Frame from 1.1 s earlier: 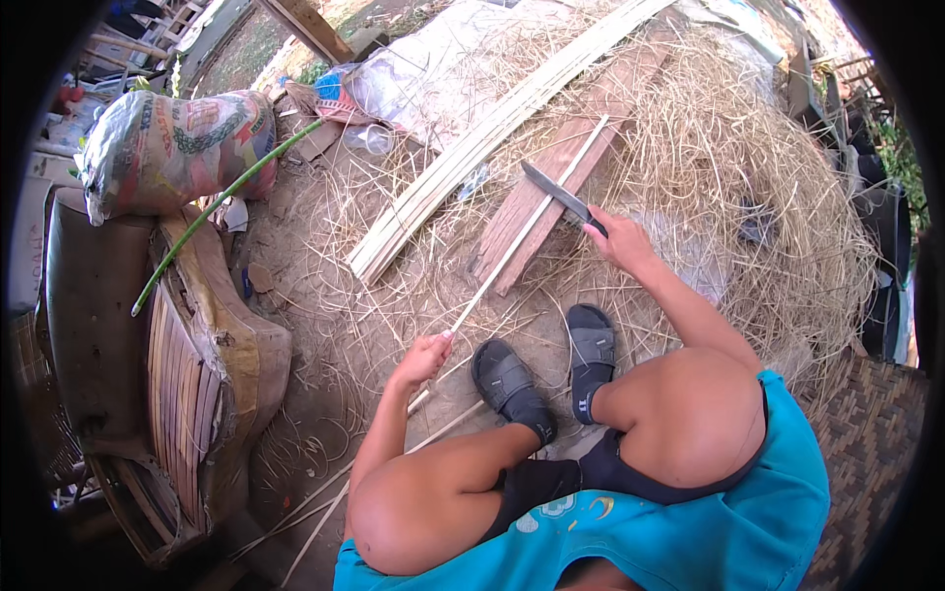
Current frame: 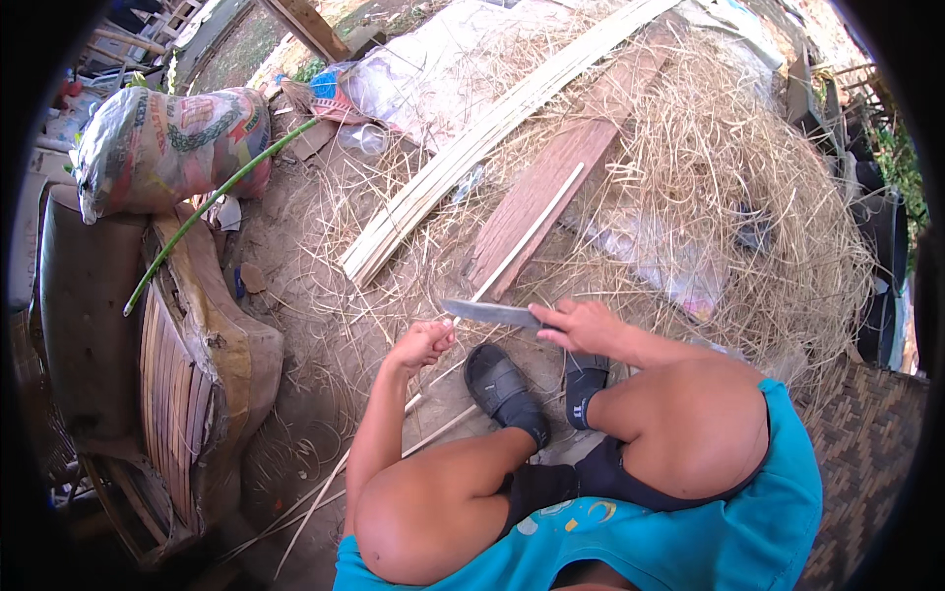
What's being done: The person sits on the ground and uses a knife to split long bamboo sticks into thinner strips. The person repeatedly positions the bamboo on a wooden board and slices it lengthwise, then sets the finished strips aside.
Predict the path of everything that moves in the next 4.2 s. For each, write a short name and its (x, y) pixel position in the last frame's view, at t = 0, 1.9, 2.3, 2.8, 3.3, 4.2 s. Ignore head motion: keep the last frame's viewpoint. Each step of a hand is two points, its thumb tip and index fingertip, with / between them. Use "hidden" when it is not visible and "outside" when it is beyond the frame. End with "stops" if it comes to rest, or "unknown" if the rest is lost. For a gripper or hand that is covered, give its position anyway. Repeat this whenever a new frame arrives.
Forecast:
black-handled knife: (502, 315) (522, 235) (538, 228) (534, 225) (578, 194) (616, 150)
thin bamboo strip: (450, 327) (411, 362) (424, 344) (413, 353) (398, 414) hidden
left hand: (447, 327)/(447, 345) (399, 304)/(407, 312) (434, 319)/(434, 323) (396, 311)/(399, 322) (388, 428)/(378, 426) (476, 101)/(471, 102)
right hand: (579, 260)/(579, 240) (541, 269)/(544, 249) (552, 264)/(555, 244) (555, 262)/(558, 240) (595, 232)/(601, 210) (633, 179)/(635, 163)

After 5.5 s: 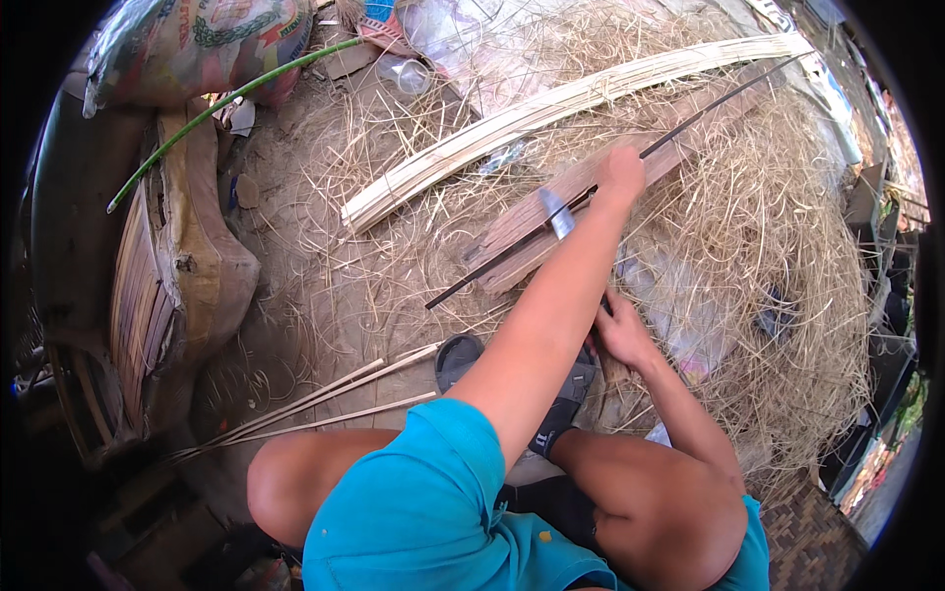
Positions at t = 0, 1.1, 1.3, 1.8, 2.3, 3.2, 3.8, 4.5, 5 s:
black-handled knife: (564, 226) (490, 260) (450, 293) (494, 263) (535, 234) (582, 311) (587, 252) (765, 231) (779, 243)
thin bamboo strip: (628, 164) (598, 177) (582, 178) (597, 186) (596, 184) (648, 204) (632, 210) (677, 243) (634, 261)
left hand: (636, 163)/(633, 164) (640, 153)/(631, 153) (629, 145)/(620, 148) (639, 172)/(632, 155) (640, 166)/(622, 170) (418, 297)/(384, 291) (428, 351)/(425, 360) (449, 368)/(430, 369) (395, 403)/(392, 411)
right hand: (585, 309)/(581, 302) (486, 354)/(491, 321) (487, 360)/(487, 324) (478, 423)/(471, 404) (526, 331)/(525, 312) (580, 379)/(599, 341) (607, 309)/(624, 279) (760, 273)/(761, 268) (756, 279)/(755, 279)

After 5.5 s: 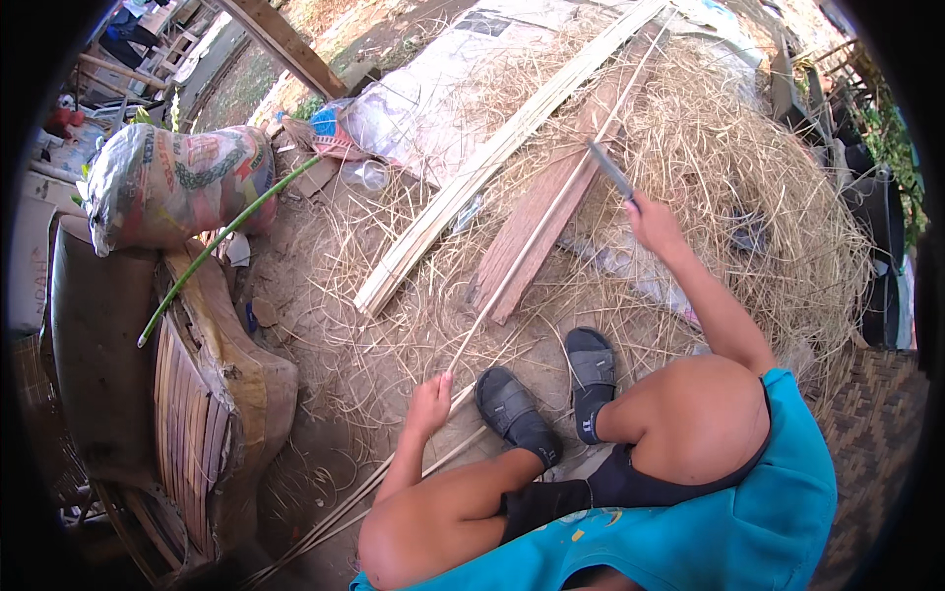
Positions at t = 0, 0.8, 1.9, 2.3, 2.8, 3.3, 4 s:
black-handled knife: (616, 176) (555, 254) (636, 175) (568, 225) (523, 280) (522, 307) (546, 261)
thin bamboo strip: (540, 225) (533, 271) (525, 259) (519, 259) (497, 297) (514, 293) (502, 313)
right hand: (629, 204)/(631, 204) (578, 283)/(580, 262) (629, 221)/(631, 218) (584, 259)/(585, 242) (553, 306)/(551, 286) (559, 329)/(553, 307) (587, 259)/(586, 245)

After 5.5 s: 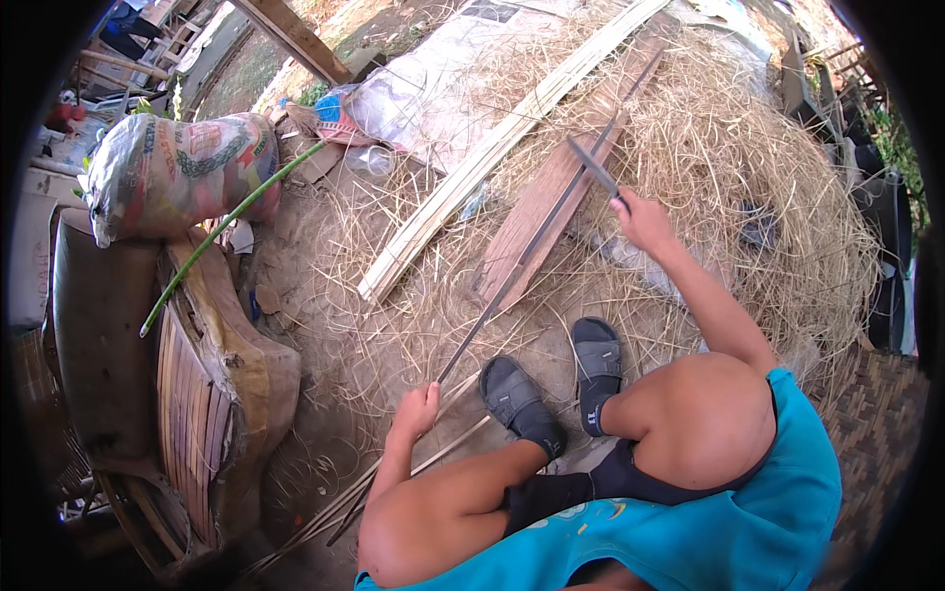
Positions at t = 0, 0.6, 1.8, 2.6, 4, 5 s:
black-handled knife: (600, 174) (521, 274) (542, 228) (580, 190) (630, 160) (478, 320)
thin bamboo strip: (487, 312) (479, 314) (462, 334) (442, 351) (454, 352) (439, 337)
left hand: (436, 386)/(431, 397) (459, 344)/(455, 358) (446, 345)/(448, 362) (409, 389)/(412, 408) (449, 358)/(445, 375) (438, 350)/(429, 359)
right hand: (616, 201)/(621, 201) (576, 267)/(575, 248) (569, 252)/(569, 238) (608, 214)/(608, 196) (644, 189)/(646, 189) (524, 339)/(514, 314)

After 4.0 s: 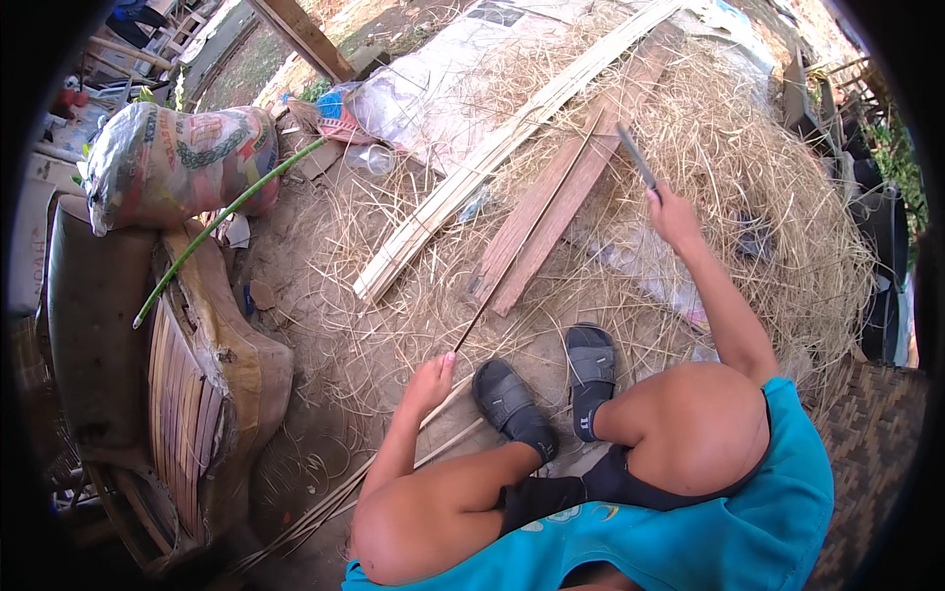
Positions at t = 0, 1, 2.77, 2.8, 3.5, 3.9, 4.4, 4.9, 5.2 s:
black-handled knife: (639, 163) (482, 316) (516, 273) (495, 311) (607, 183) (631, 174) (571, 222) (563, 229) (523, 291)
thin bamboo strip: (456, 347) (441, 331) (450, 342) (445, 343) (438, 369) (441, 349) (443, 360) (432, 346) (433, 372)
left hand: (451, 353)/(447, 370) (441, 344)/(430, 354) (463, 328)/(461, 344) (460, 318)/(460, 338) (452, 349)/(453, 365) (460, 336)/(451, 346) (462, 337)/(456, 349) (458, 327)/(446, 333) (457, 341)/(450, 363)
right hand: (652, 191)/(654, 192) (527, 336)/(518, 311) (594, 243)/(596, 234) (580, 249)/(582, 237) (622, 206)/(627, 200) (637, 207)/(643, 199) (598, 251)/(600, 231) (586, 268)/(588, 244) (566, 305)/(565, 282)

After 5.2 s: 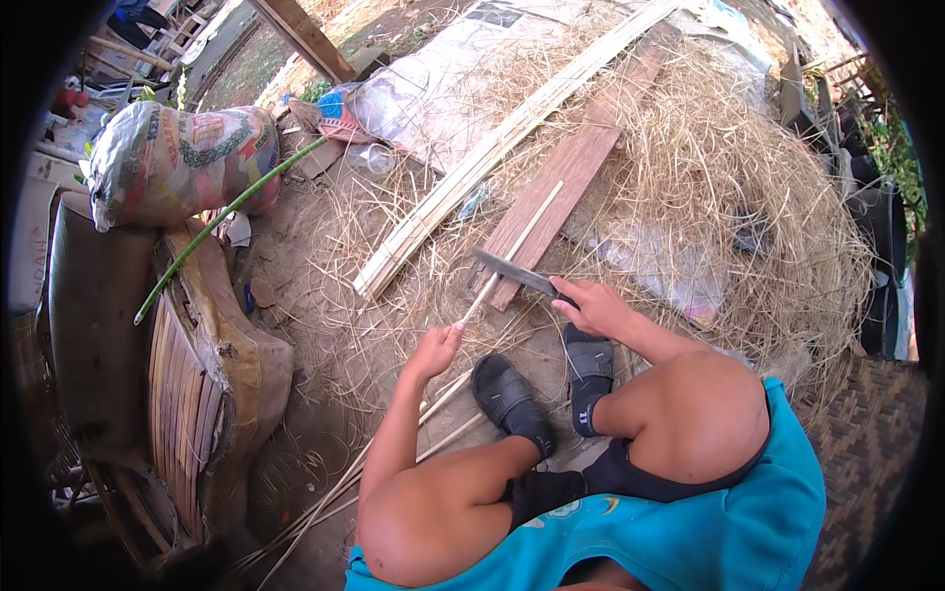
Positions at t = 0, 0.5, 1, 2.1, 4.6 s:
black-handled knife: (526, 278) (652, 275) (591, 338) (636, 322) (636, 322)
thin bamboo strip: (436, 356) (354, 464) outside hidden hidden
left hand: (460, 326)/(452, 349) (443, 442)/(439, 434) outside unknown
right hand: (566, 291)/(566, 270) (639, 373)/(647, 353) (561, 481)/(573, 457) (508, 590)/(496, 524) (604, 516)/(590, 450)

